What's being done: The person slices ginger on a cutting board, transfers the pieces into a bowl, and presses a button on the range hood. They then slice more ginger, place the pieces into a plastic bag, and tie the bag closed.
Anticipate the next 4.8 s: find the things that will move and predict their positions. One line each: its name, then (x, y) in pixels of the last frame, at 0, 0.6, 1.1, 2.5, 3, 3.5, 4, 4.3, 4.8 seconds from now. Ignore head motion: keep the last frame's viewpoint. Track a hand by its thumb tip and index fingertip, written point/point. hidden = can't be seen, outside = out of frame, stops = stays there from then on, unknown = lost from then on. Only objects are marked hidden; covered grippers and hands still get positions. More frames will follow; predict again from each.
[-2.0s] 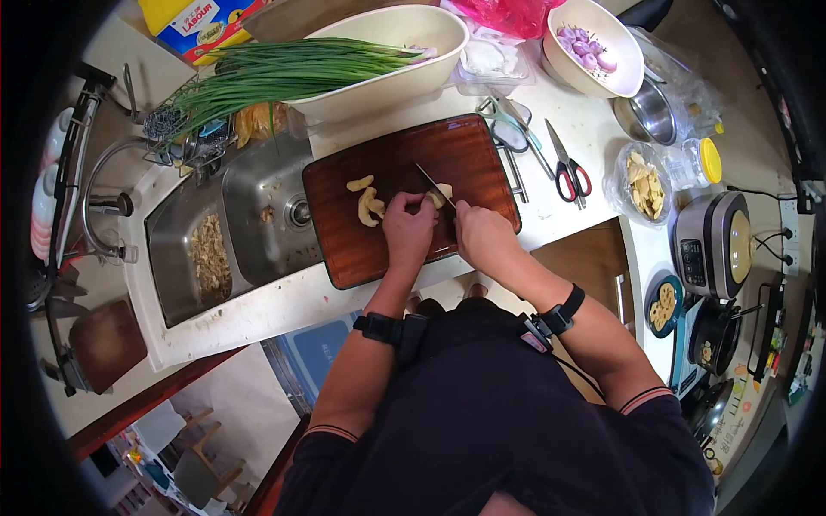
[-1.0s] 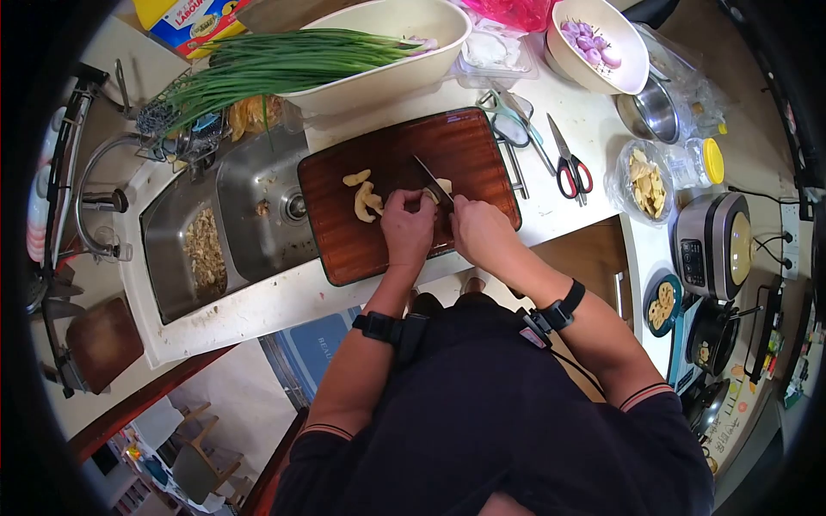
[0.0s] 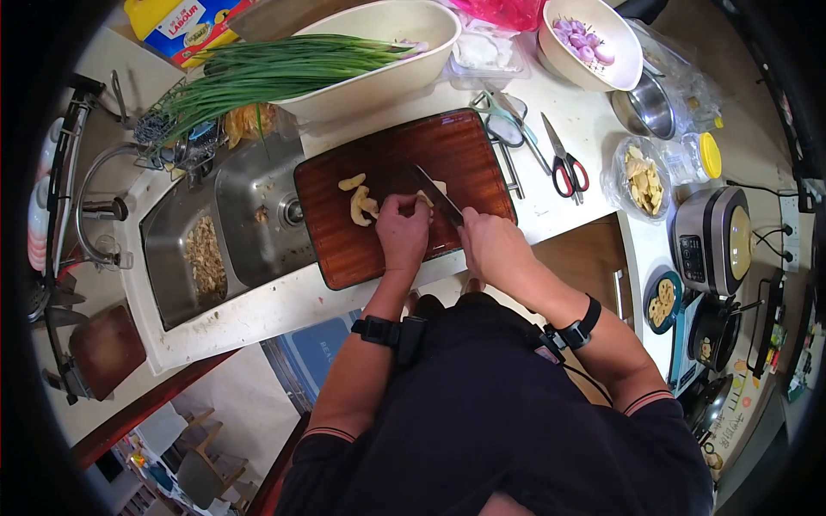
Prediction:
steel cleaver with wooden handle: (440, 195) (426, 184) (423, 186) (429, 190) (447, 173) (456, 186) (478, 216) (471, 227) (642, 237)
short peeled ginger chunk: (426, 197) (426, 197) (427, 197) (431, 196) (431, 196) (431, 209) (437, 200) (450, 197) (658, 189)
left hand: (421, 199)/(418, 200) (419, 199)/(417, 201) (416, 196)/(415, 201) (417, 199)/(418, 205) (412, 192)/(412, 201) (387, 185)/(433, 182) (421, 214)/(399, 175) (448, 216)/(444, 176) (633, 208)/(660, 197)
right hand: (467, 228)/(472, 230) (454, 223)/(455, 216) (446, 217)/(454, 219) (449, 223)/(461, 224) (466, 199)/(487, 202) (476, 195)/(487, 213) (492, 226)/(507, 233) (478, 233)/(492, 240) (647, 244)/(642, 251)

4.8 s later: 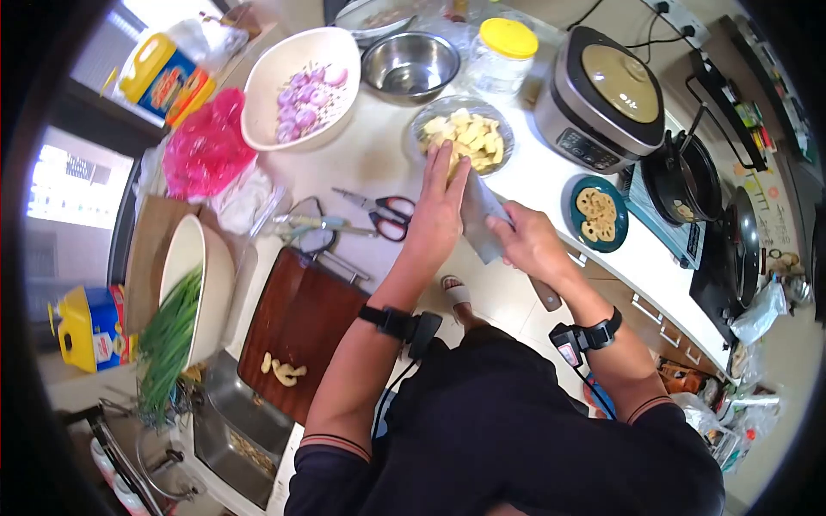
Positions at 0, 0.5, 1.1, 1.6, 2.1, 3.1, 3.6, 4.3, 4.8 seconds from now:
steel cleaver with wooden handle: (481, 217) (489, 161) (311, 323) (309, 310) (308, 323) (309, 330) stops
oblong peeled ginger piece: (266, 362) (266, 362) (266, 362) (281, 341) (313, 329) stops
left hand: (452, 198)/(465, 160) (365, 217)/(365, 197) (262, 373)/(252, 366) (276, 346)/(280, 339) (307, 333)/(313, 331) stops
right hand: (489, 221)/(498, 225) (514, 184)/(518, 190) (338, 324)/(343, 317) (339, 327)/(346, 318) (342, 336)/(345, 330) (340, 344)/(346, 336) stops

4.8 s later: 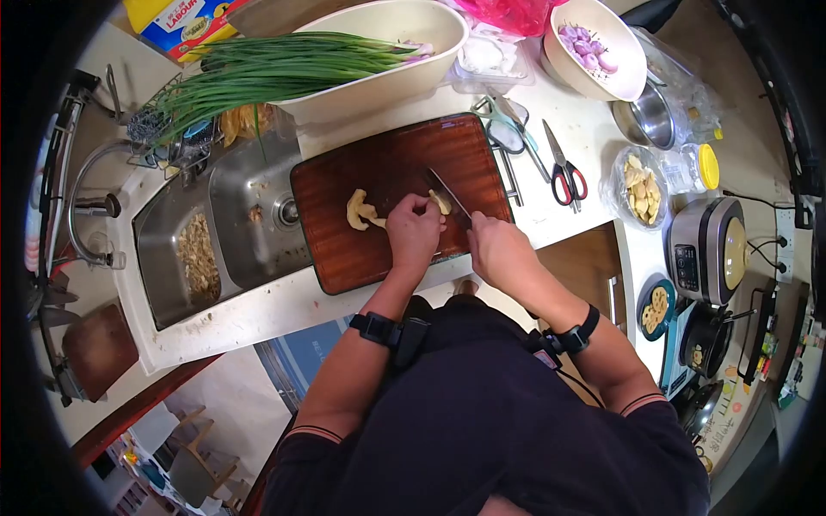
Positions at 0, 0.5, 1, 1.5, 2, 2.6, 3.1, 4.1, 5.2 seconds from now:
steel cleaver with wooden handle: (450, 197) (447, 189) (453, 200) (443, 192) (453, 199) (451, 201) (448, 193) (485, 183) (468, 233)
oblong peeled ginger piece: (439, 201) (439, 202) (438, 202) (438, 202) (438, 202) (437, 202) (438, 205) (423, 209) (426, 191)
left hand: (433, 200)/(436, 208) (435, 200)/(436, 207) (434, 201)/(435, 210) (434, 200)/(436, 208) (434, 202)/(437, 206) (433, 202)/(438, 207) (434, 202)/(435, 206) (392, 191)/(418, 188) (396, 187)/(398, 159)
right hand: (477, 234)/(481, 232) (471, 227)/(474, 226) (474, 238)/(484, 236) (468, 233)/(470, 228) (474, 238)/(484, 236) (481, 242)/(482, 237) (468, 230)/(477, 227) (507, 188)/(516, 209) (485, 243)/(496, 250)

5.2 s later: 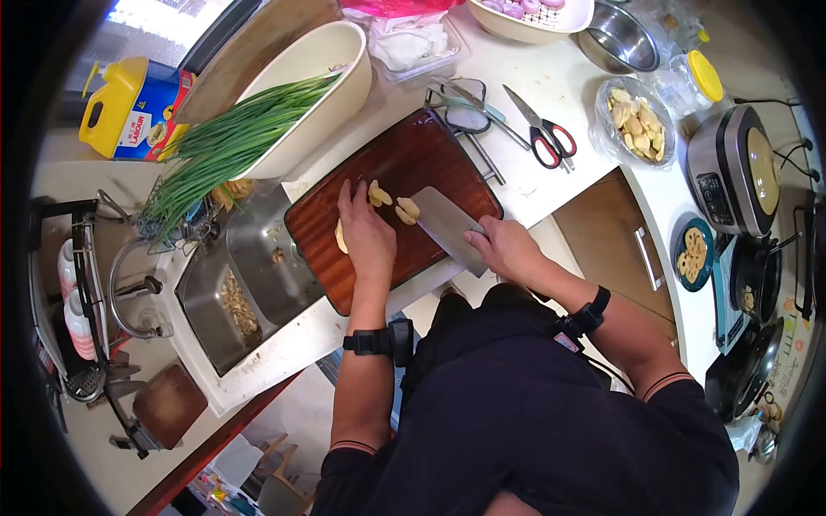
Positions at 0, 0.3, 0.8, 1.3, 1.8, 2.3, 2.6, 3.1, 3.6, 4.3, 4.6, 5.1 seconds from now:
steel cleaver with wooden handle: (450, 230) (440, 225) (438, 230) (521, 189) (671, 175) (620, 138) (420, 186) (414, 205) (433, 186) (425, 191) (428, 187) (433, 197)
oblong peeled ginger piece: (394, 203) (399, 205) (406, 206) (502, 135) (673, 115) hidden hidden hidden hidden hidden hidden hidden
curved peeled ginger piece: (341, 237) (341, 237) (341, 237) (341, 237) (341, 237) (341, 237) (341, 237) (367, 215) (392, 195) (418, 197) stops
left hand: (365, 208)/(360, 181) (393, 224)/(376, 188) (413, 234)/(398, 198) (494, 183)/(510, 140) (643, 134)/(669, 124) (517, 137)/(518, 126) (328, 260)/(319, 257) (370, 224)/(357, 226) (406, 207)/(387, 189) (413, 196)/(410, 192) stops
right hand: (468, 235)/(486, 238) (455, 234)/(471, 236) (447, 238)/(461, 240) (530, 198)/(537, 212) (680, 183)/(671, 199) (637, 165)/(640, 164) (461, 203)/(466, 194) (445, 226)/(455, 221) (456, 215)/(468, 212) (457, 217)/(464, 215) (457, 215)/(465, 212) (465, 224)/(474, 222)

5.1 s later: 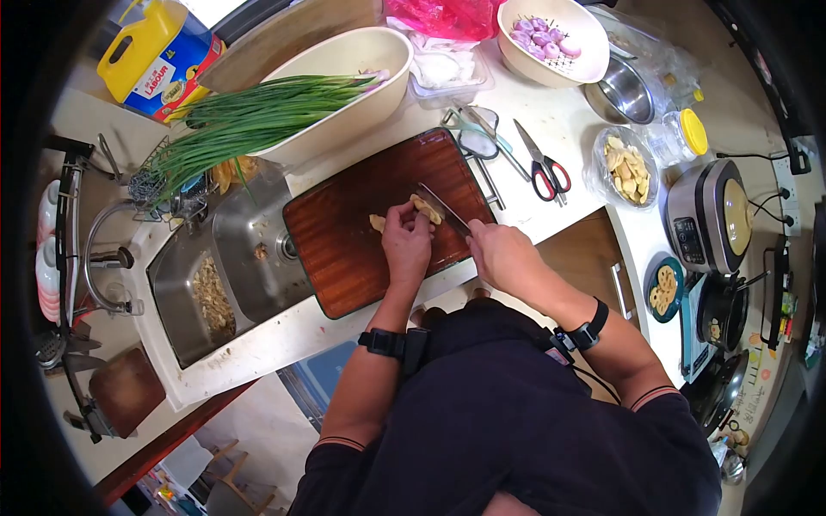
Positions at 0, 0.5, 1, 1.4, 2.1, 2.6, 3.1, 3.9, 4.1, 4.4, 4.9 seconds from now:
steel cleaver with wooden handle: (445, 210) (435, 204) (440, 193) (442, 207) (423, 195) (434, 189) (436, 203) (422, 198) (423, 198) (424, 200) (433, 205)
right hand: (472, 239)/(480, 238) (464, 233)/(471, 233) (464, 223)/(472, 222) (466, 235)/(477, 235) (450, 224)/(455, 223) (457, 220)/(468, 219) (463, 233)/(474, 232) (455, 231)/(456, 225) (457, 230)/(458, 225) (453, 229)/(457, 225) (460, 234)/(472, 232)

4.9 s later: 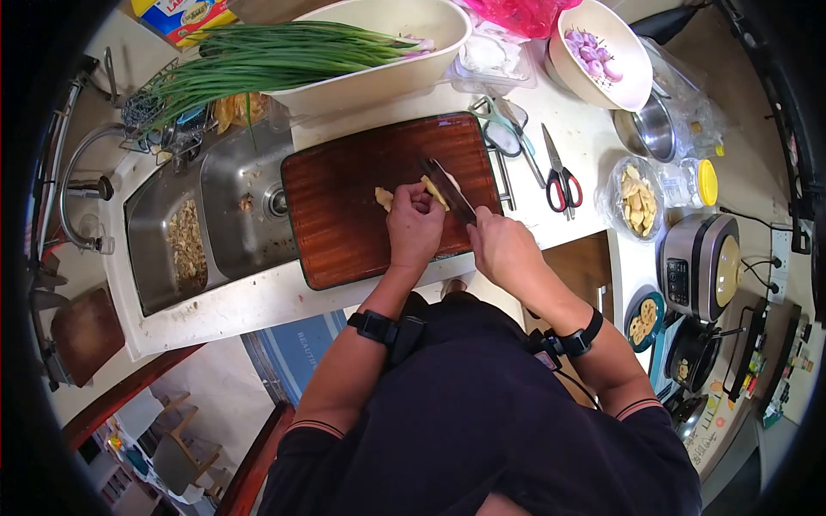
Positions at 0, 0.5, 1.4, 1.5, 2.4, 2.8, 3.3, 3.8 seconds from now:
steel cleaver with wooden handle: (450, 191) (440, 183) (448, 190) (448, 191) (446, 188) (438, 188) (433, 186) (424, 183)
left hand: (435, 199)/(423, 189) (435, 198)/(423, 191) (436, 198)/(424, 191) (436, 198)/(424, 191) (431, 194)/(424, 194) (423, 194)/(421, 197) stops
right hand: (472, 228)/(484, 228) (460, 217)/(473, 218) (472, 225)/(484, 225) (472, 228)/(484, 228) (467, 223)/(479, 223) (470, 226)/(473, 225) (453, 219)/(465, 220) (450, 226)/(454, 216)

